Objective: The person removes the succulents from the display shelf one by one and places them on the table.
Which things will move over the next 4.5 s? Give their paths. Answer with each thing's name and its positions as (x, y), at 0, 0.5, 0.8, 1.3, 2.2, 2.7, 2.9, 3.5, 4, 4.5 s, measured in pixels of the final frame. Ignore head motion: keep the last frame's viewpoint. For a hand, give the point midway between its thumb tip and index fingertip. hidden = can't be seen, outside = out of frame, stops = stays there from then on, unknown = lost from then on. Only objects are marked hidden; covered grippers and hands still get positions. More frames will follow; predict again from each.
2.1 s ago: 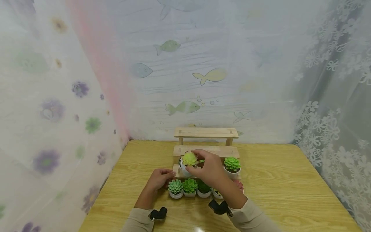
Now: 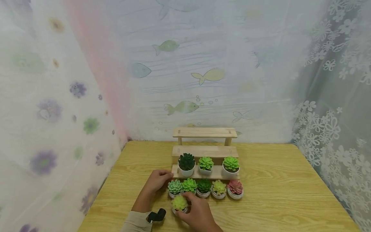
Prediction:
right hand: (176, 204) (176, 204) (177, 205) (186, 201) (225, 172) (234, 167) (234, 167) (230, 168) stops

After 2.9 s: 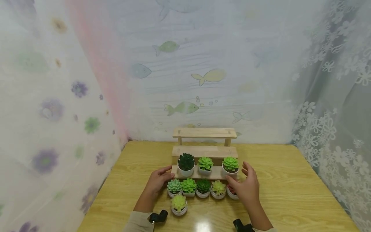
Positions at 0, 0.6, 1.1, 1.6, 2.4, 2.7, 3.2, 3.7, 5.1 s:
bright green succulent in round pot: (230, 167) (230, 166) (230, 167) (231, 165) (225, 170) (222, 173) (214, 180) (206, 188) (198, 200)
right hand: (234, 167) (230, 168) (228, 168) (230, 167) (223, 171) (220, 175) (212, 182) (204, 191) (197, 204)

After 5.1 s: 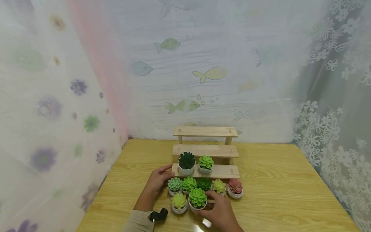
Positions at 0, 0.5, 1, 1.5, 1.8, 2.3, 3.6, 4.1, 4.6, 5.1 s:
right hand: (197, 203) (196, 204) (196, 205) (196, 205) (196, 204) (196, 204) (205, 183) (211, 164) (208, 162) (204, 163)

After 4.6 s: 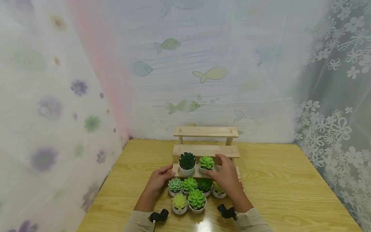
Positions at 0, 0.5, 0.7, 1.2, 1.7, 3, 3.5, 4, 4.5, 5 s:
light green succulent in square pot: (207, 164) (206, 164) (206, 164) (207, 164) (208, 164) (213, 179) (216, 188) (217, 197) (217, 201) (215, 201)
right hand: (208, 162) (205, 164) (205, 164) (204, 165) (205, 165) (211, 178) (215, 188) (215, 199) (215, 203) (214, 204)

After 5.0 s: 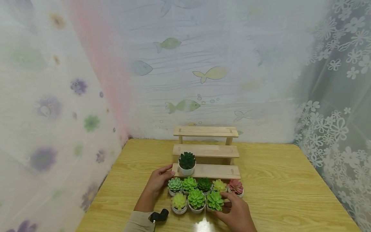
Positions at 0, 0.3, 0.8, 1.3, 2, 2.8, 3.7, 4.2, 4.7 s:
right hand: (214, 204) (213, 203) (214, 203) (214, 203) (215, 200) (201, 170) (188, 163) (187, 163) (190, 171)

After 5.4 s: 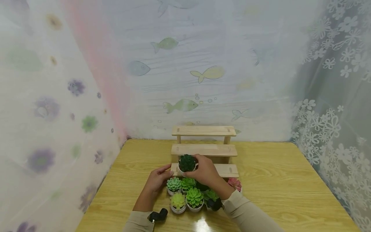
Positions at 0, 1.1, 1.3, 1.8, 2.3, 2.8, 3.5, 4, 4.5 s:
dark green succulent in round pot: (187, 164) (210, 171) (214, 174) (231, 185) (237, 195) (237, 202) stops
right hand: (185, 165) (207, 171) (211, 174) (229, 185) (235, 195) (235, 202) stops

